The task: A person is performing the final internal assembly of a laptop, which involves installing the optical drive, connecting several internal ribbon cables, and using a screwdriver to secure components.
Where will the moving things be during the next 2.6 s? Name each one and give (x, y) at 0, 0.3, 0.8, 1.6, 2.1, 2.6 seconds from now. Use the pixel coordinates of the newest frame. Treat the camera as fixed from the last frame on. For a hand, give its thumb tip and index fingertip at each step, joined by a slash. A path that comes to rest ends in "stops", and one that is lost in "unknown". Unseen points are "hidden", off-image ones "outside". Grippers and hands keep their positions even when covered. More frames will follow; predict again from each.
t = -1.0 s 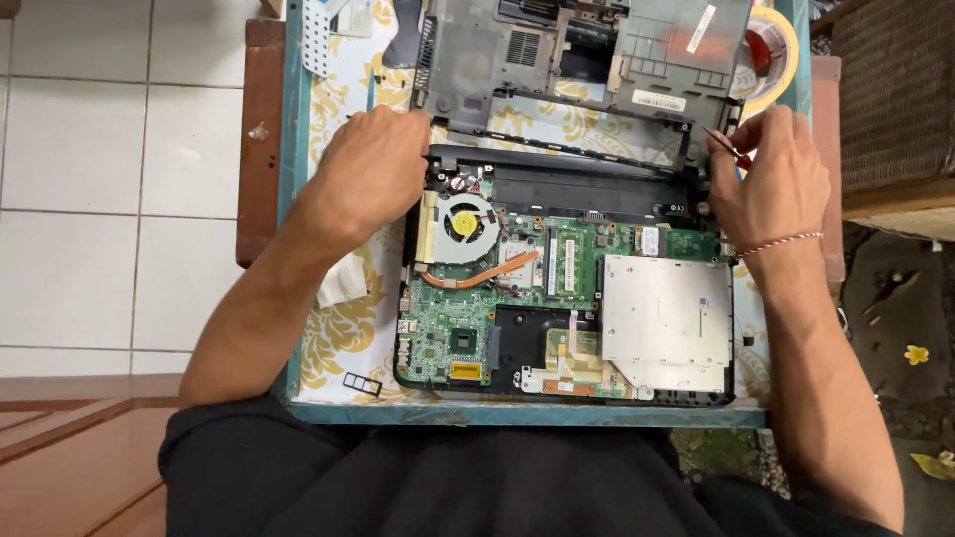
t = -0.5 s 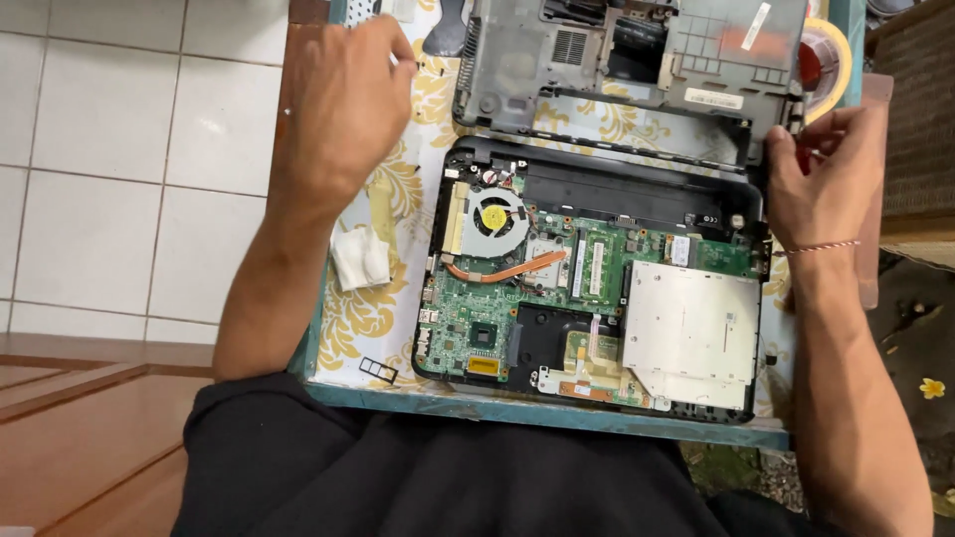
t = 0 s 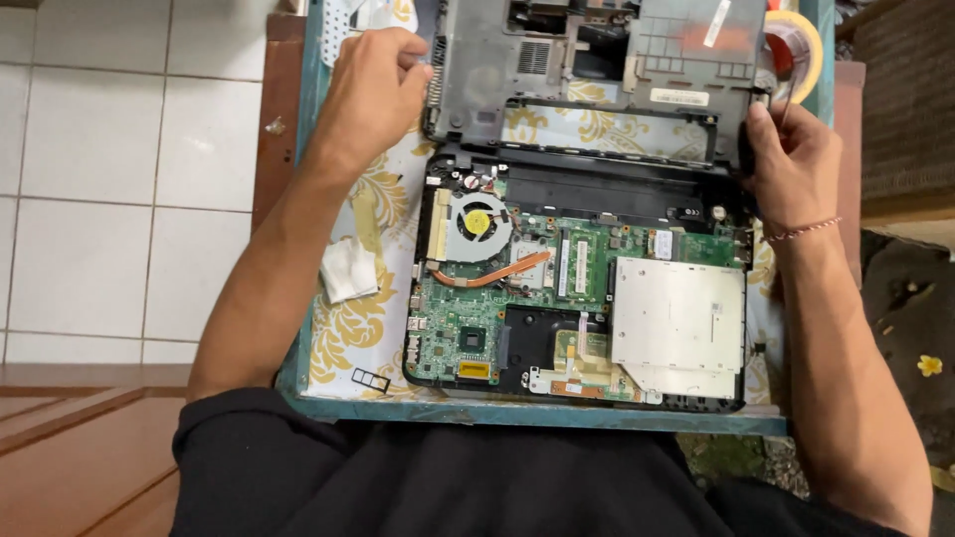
black laptop bottom cover: (600, 63) (599, 65) (621, 36) (609, 69) (590, 109) (610, 256)
small red-handled screwdriver: (783, 116) (822, 106) (881, 122) hidden hidden (846, 190)
left hand: (430, 69)/(424, 43) (437, 76)/(432, 40) outside (447, 19)/(446, 3) (455, 45)/(456, 20) (419, 169)/(543, 143)
right hand: (755, 105)/(749, 133) (793, 91)/(779, 114) (855, 77)/(843, 135) (779, 100)/(779, 142) (797, 127)/(794, 103) (817, 195)/(836, 162)

